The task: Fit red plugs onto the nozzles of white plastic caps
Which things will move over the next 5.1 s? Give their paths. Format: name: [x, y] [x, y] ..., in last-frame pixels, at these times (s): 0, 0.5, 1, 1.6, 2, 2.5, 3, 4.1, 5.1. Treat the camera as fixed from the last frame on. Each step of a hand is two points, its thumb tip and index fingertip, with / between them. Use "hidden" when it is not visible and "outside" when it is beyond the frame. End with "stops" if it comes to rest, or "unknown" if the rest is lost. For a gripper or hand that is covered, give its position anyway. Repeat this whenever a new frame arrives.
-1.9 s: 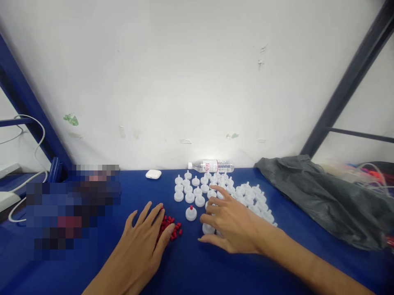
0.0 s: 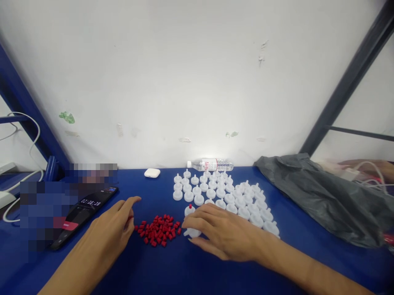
white plastic nozzle cap: [190, 211] [190, 211] [190, 211] [190, 211] [190, 211] [190, 211] [190, 211] [156, 195] hidden
white plastic nozzle cap: [193, 232] [194, 232] [196, 226] [195, 230] [196, 244] [186, 231] [162, 169] [156, 186] [156, 186]
white plastic nozzle cap: [177, 195] [177, 195] [177, 195] [177, 195] [177, 195] [177, 195] [177, 195] hidden [193, 208]
small red plug: [190, 206] [190, 206] [190, 206] [190, 206] [190, 206] [190, 206] [190, 206] [157, 189] hidden
small red plug: [156, 220] [183, 231] [188, 226] [193, 239] [197, 251] hidden hidden hidden hidden
left hand: [129, 214]/[139, 201] [180, 227]/[191, 233] [183, 227]/[192, 228] unknown
right hand: [191, 241]/[184, 228] [190, 241]/[183, 224] [192, 237]/[194, 229] [191, 245]/[195, 236] [206, 253]/[200, 259] [200, 249]/[196, 239] [192, 225]/[186, 216] [177, 206]/[174, 203] [196, 216]/[191, 208]

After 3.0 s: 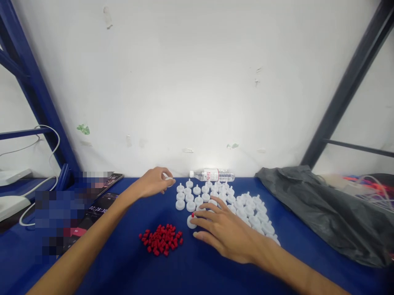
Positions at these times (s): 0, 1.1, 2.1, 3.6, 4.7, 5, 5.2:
white plastic nozzle cap: [192, 222] [161, 203] hidden hidden hidden hidden hidden
white plastic nozzle cap: [167, 178] [160, 194] stops
white plastic nozzle cap: [180, 205] hidden [195, 217] [200, 213] [179, 209] [174, 204] [174, 201]
small red plug: [193, 216] [161, 197] hidden hidden hidden hidden hidden
small red plug: hidden hidden [181, 202] [193, 208] [173, 204] [171, 200] [173, 195]
left hand: [179, 179]/[174, 179] [163, 206]/[158, 207] [187, 205]/[184, 202] [195, 211]/[195, 212] [184, 208]/[175, 209] [174, 209]/[169, 203] [172, 205]/[167, 200]
right hand: [195, 234]/[189, 225] [180, 215]/[178, 211] [198, 225]/[194, 216] [202, 218]/[203, 223] [201, 219]/[198, 218] [201, 227]/[193, 212] [200, 228]/[191, 216]

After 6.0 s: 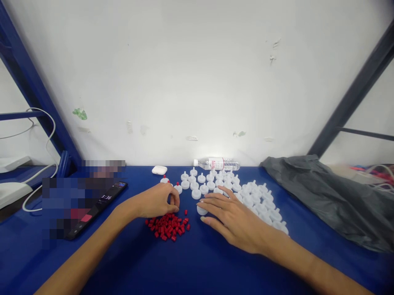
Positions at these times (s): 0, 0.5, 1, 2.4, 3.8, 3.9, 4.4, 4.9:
white plastic nozzle cap: [202, 210] [209, 207] [208, 207] [209, 204] [193, 183] [177, 187] hidden hidden
left hand: [183, 210]/[177, 208] [195, 198]/[196, 201] [201, 208]/[204, 208] [207, 203]/[199, 217] [190, 182]/[188, 189] [181, 181]/[175, 185] [177, 185]/[175, 178] [189, 187]/[186, 182]
right hand: [203, 221]/[196, 209] [208, 211]/[202, 213] [207, 213]/[204, 211] [207, 212]/[206, 199] [212, 199]/[206, 180] [213, 200]/[203, 189] [209, 212]/[203, 213] [209, 212]/[203, 212]

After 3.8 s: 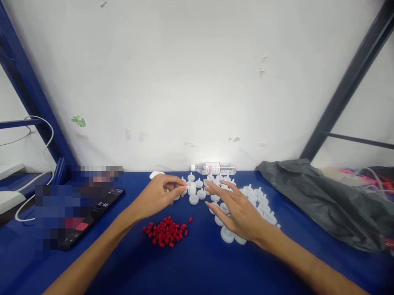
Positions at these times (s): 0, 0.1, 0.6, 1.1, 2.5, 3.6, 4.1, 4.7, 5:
white plastic nozzle cap: [191, 188] [175, 192] hidden hidden [162, 201] stops
white plastic nozzle cap: [183, 190] [183, 190] [183, 190] [181, 191] [209, 207] [211, 199] [187, 187] [148, 190] [155, 189]
left hand: [188, 188]/[185, 194] [179, 186]/[173, 190] [175, 191]/[173, 184] [187, 192]/[184, 188] [194, 207]/[199, 208] [196, 203]/[203, 211] [178, 181]/[179, 192] [150, 184]/[147, 190] [162, 179]/[164, 183]
right hand: [209, 204]/[202, 185] [210, 205]/[200, 194] [206, 217]/[200, 218] [206, 216]/[200, 217] [207, 212]/[202, 203] [206, 209]/[207, 206] [210, 202]/[211, 204] [211, 201]/[210, 206] [211, 201]/[209, 207]

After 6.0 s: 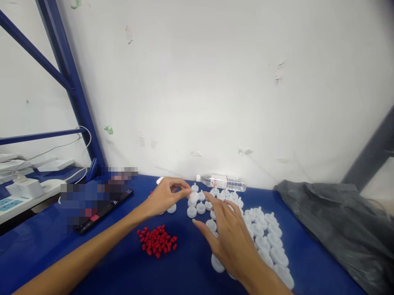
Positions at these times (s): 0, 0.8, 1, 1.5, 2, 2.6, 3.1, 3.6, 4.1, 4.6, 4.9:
white plastic nozzle cap: [193, 197] [199, 220] [200, 223] [200, 219] [198, 220] [198, 216] [178, 182] [174, 193] stops
white plastic nozzle cap: [195, 188] [195, 188] [195, 188] [195, 188] [195, 188] [195, 188] [195, 188] [195, 188] [198, 181] [207, 209] [206, 213]
small red plug: hidden hidden hidden [188, 215] [192, 216] [192, 217] hidden hidden hidden [174, 188] [174, 188]
left hand: [195, 191]/[191, 193] [187, 228]/[179, 226] [185, 238]/[176, 235] [192, 219]/[187, 217] [196, 216]/[193, 214] [198, 214]/[190, 224] [181, 182]/[178, 179] [192, 186]/[191, 179] [201, 179]/[198, 176] [189, 231]/[191, 225] [180, 251]/[179, 249]
right hand: [199, 218]/[201, 197] [198, 224]/[195, 220] [200, 227]/[198, 230] [205, 223]/[193, 213] [201, 225]/[192, 217] [201, 224]/[191, 214] [208, 213]/[195, 203] [207, 217]/[193, 217] [209, 210]/[201, 198] [204, 212]/[201, 202] [203, 216]/[199, 206]

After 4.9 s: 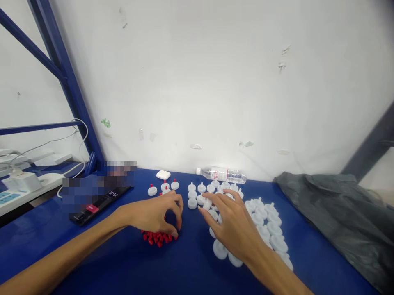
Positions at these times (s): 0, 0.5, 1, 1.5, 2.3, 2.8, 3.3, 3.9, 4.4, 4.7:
white plastic nozzle cap: [206, 203] [203, 209] [199, 214] [199, 214] [194, 200] [179, 192] hidden hidden [177, 192] [177, 192]
white plastic nozzle cap: [192, 203] [192, 203] [192, 203] [192, 203] [192, 203] [192, 203] [191, 203] [198, 210] stops
small red plug: hidden hidden [189, 204] hidden hidden hidden hidden hidden [177, 187] [177, 187]
left hand: [181, 239]/[181, 237] [185, 225]/[183, 221] [196, 203]/[191, 206] [197, 206]/[187, 220] [189, 196]/[183, 204] [179, 192]/[178, 186] [186, 203]/[195, 200] [196, 201]/[191, 205] [182, 231]/[175, 230] [187, 221]/[183, 219]
right hand: [203, 206]/[200, 196] [200, 213]/[196, 200] [196, 216]/[193, 205] [197, 218]/[191, 202] [196, 212]/[191, 193] [205, 208]/[194, 205] [205, 208]/[193, 206] [196, 216]/[193, 202] [199, 212]/[196, 199] [199, 214]/[196, 201]

